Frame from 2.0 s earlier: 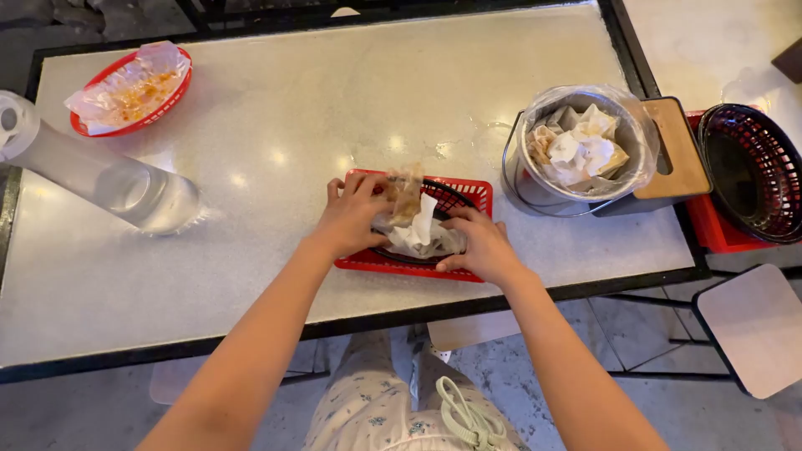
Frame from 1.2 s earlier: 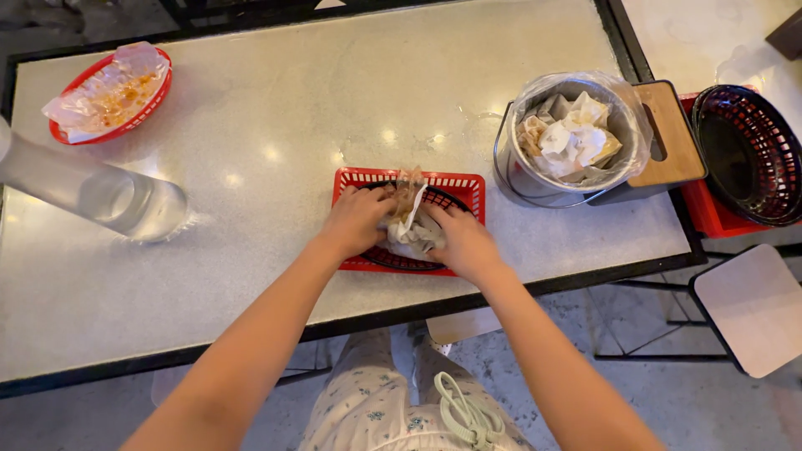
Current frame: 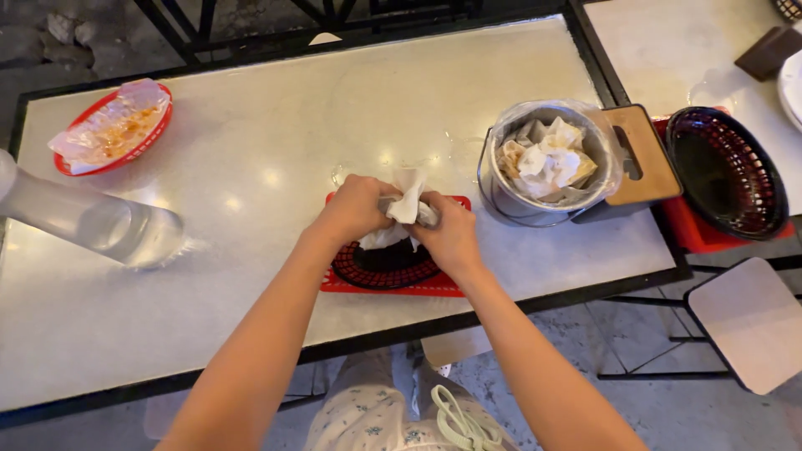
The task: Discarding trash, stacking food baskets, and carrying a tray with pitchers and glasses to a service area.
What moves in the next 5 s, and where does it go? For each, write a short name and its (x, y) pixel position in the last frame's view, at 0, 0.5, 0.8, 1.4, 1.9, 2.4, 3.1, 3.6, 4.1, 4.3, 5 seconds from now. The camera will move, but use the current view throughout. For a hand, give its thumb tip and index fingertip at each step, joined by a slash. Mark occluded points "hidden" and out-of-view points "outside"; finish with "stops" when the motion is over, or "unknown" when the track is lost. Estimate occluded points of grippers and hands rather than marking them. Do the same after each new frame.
crumpled napkins and paper: (403, 210) (434, 161) (533, 100) (554, 132) (562, 124) (510, 145) stops
sauce-stained paper liner: (113, 127) (113, 127) (113, 127) (113, 127) (113, 127) (113, 127) (113, 127) (113, 127) (113, 127) (113, 127) (193, 132)
red oval basket: (114, 130) (114, 130) (114, 130) (114, 130) (114, 130) (114, 130) (114, 130) (114, 130) (114, 130) (101, 138) (189, 133)
left hand: (392, 222)/(403, 197) (415, 178)/(432, 148) (498, 123)/(525, 87) (539, 127)/(541, 124) (534, 149)/(546, 100) (420, 132)/(400, 95) (230, 174)/(199, 158) (142, 143)/(109, 148) (81, 145)/(41, 155) (86, 149)/(56, 158) (178, 164)/(167, 167)
right hand: (406, 222)/(417, 195) (436, 181)/(453, 150) (521, 129)/(554, 97) (561, 162)/(566, 159) (559, 161)/(600, 121) (424, 155)/(435, 107) (256, 178)/(267, 131) (166, 143)/(174, 101) (138, 125)/(134, 85) (144, 122)/(147, 101) (225, 124)/(247, 112)

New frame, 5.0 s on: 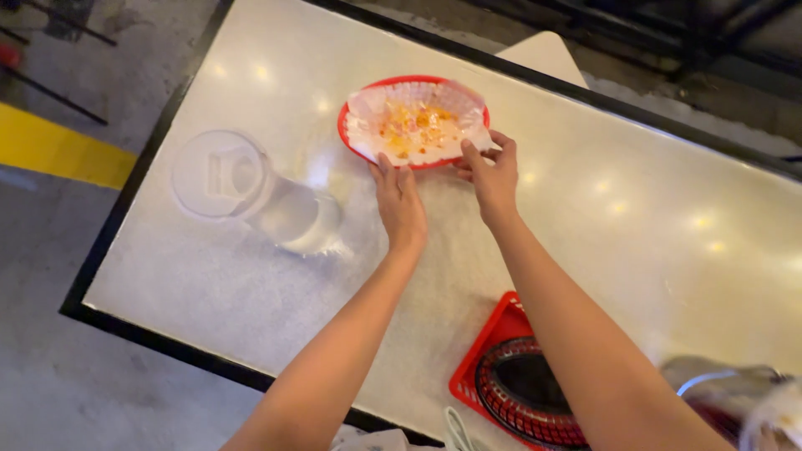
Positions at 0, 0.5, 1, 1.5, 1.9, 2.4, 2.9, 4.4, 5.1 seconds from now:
sauce-stained paper liner: (416, 123) (523, 225) (538, 244) (537, 246) (534, 254) (564, 270) (633, 331) outside outside
red oval basket: (414, 123) (514, 219) (527, 237) (528, 253) stops
left hand: (404, 169)/(381, 155) (476, 262)/(466, 222) (473, 248)/(467, 241) (478, 226)/(479, 220) (478, 229)/(487, 212) (514, 255)/(525, 250) (583, 324)/(605, 306) outside (792, 446)/outside
right hand: (467, 143)/(488, 135) (561, 254)/(587, 237) (572, 273)/(603, 211) (576, 244)/(589, 228) (572, 268)/(579, 258) (579, 280)/(579, 263) (588, 322)/(616, 300) outside outside

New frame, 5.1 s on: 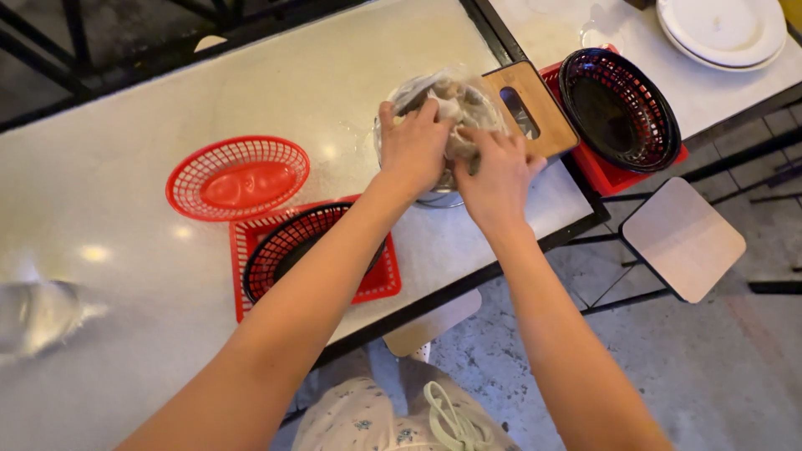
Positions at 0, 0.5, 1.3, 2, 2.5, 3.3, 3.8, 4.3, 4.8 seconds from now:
red oval basket: (238, 178) (238, 178) (238, 178) (238, 178) (238, 166) (281, 237) (283, 259) (275, 254) (268, 275)
black oval basket: (307, 257) (307, 257) (307, 257) (307, 257) (307, 257) (307, 257) (307, 257) (280, 258) hidden
left hand: (439, 147)/(451, 128) (445, 150)/(419, 102) (301, 227)/(273, 199) (250, 221)/(236, 203) (199, 188)/(185, 175) (217, 248)/(208, 245) (231, 237)/(236, 234) (240, 233)/(248, 221) (224, 253)/(235, 253)
right hand: (459, 165)/(463, 134) (474, 166)/(507, 123) (360, 240)/(355, 213) (297, 214)/(294, 189) (282, 170)/(294, 160) (350, 220)/(355, 193) (349, 238)/(352, 211) (339, 231)/(358, 213) (321, 240)/(332, 222)

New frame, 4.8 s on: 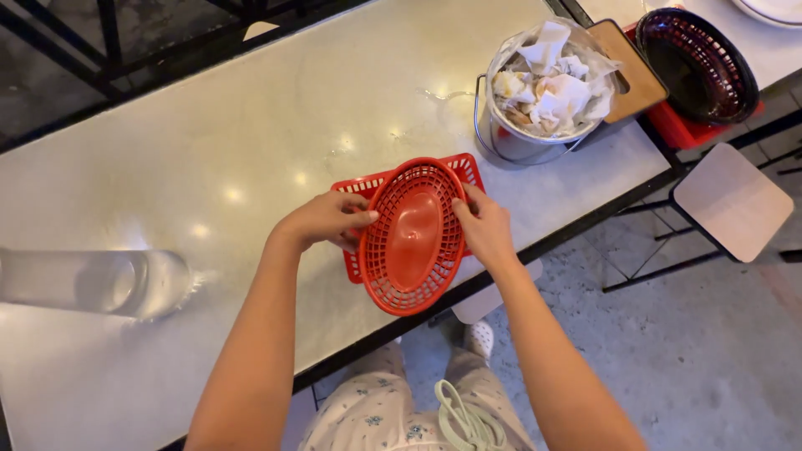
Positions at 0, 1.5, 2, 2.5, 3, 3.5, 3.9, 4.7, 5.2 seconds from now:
red oval basket: (414, 234) (716, 211) (774, 110) (707, 63) (694, 86) (721, 78) (728, 75) (728, 75) (689, 77)
stack of black oval baskets: (695, 66) (695, 66) (695, 66) (695, 66) (695, 66) (695, 66) (695, 66) (695, 66) (684, 85)
left hand: (376, 215)/(374, 218) (655, 216)/(643, 208) (723, 124)/(712, 118) (673, 97)/(667, 71) (664, 113)/(645, 96) (703, 101)/(679, 74) (744, 155)/(713, 113) (696, 133)/(640, 122) (674, 95)/(615, 105)
right hand: (457, 201)/(459, 185) (771, 197)/(754, 186) outside (743, 52)/(742, 37) (735, 68)/(729, 54) (758, 70)/(770, 45) (760, 142)/(799, 97) (749, 102)/(786, 62) (721, 60)/(715, 56)

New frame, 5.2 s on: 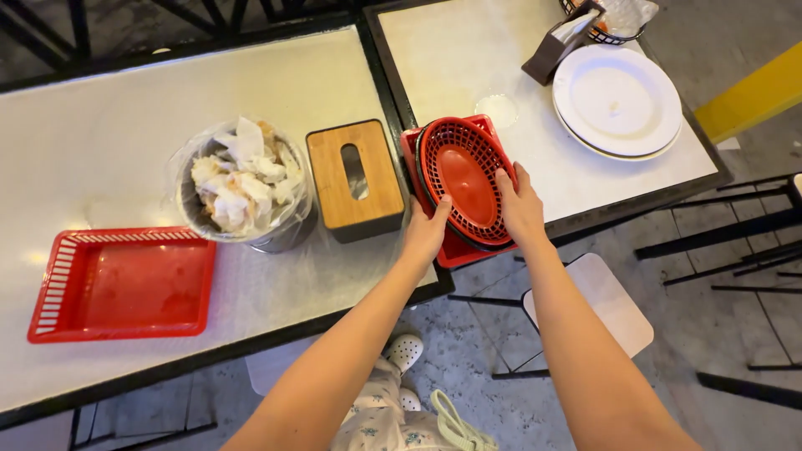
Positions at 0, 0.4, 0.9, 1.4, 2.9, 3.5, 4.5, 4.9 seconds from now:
red oval basket: (466, 180) (484, 200) (486, 283) (395, 376) (97, 230) (125, 230) (147, 237) (159, 243)
stack of black oval baskets: (461, 188) (480, 206) (481, 289) (391, 386) (95, 239) (120, 239) (139, 247) (150, 252)
red rectangular basket tray: (461, 193) (477, 209) (475, 289) (386, 386) (92, 243) (116, 244) (135, 253) (143, 257)
left hand: (446, 196)/(412, 192) (452, 213)/(435, 210) (445, 294)/(430, 289) (352, 389)/(341, 381) (68, 266)/(93, 281) (102, 267)/(132, 278) (123, 278)/(163, 287) (134, 280)/(164, 297)
right hand: (502, 170)/(518, 163) (524, 192)/(536, 187) (532, 279)/(542, 264) (438, 366)/(448, 338) (118, 205)/(119, 175) (134, 204)/(133, 177) (143, 210)/(142, 186) (152, 221)/(148, 196)

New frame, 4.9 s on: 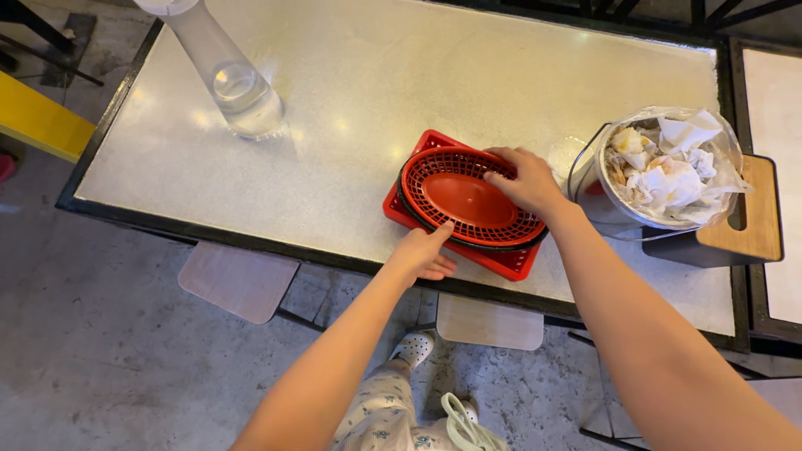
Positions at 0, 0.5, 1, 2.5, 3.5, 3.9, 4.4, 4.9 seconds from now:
red oval basket: (475, 198) (474, 162) (466, 152) (494, 165) stops
red rectangular basket tray: (461, 215) (466, 181) (461, 174) (489, 182) stops
stack of black oval baskets: (472, 204) (471, 168) (463, 159) (490, 173) stops
red rectangular basket tray: (464, 205) (465, 173) (459, 168) (490, 178) stops
clear water carafe with lid: (223, 69) (223, 69) (223, 69) (223, 69) (219, 59) (237, 63) (320, 96) (417, 216)
left hand: (450, 223)/(444, 245) (449, 189)/(446, 201) (432, 178)/(430, 173) (281, 182)/(236, 172) (230, 58)/(181, 20) (247, 60)/(213, 33) (317, 111)/(301, 85) (427, 236)/(417, 189)
right hand: (489, 178)/(488, 152) (501, 166)/(518, 126) (504, 185)/(516, 145) (344, 209)/(371, 137) (225, 105)/(245, 29) (235, 91)/(245, 46) (302, 137)/(334, 88) (385, 236)/(437, 187)

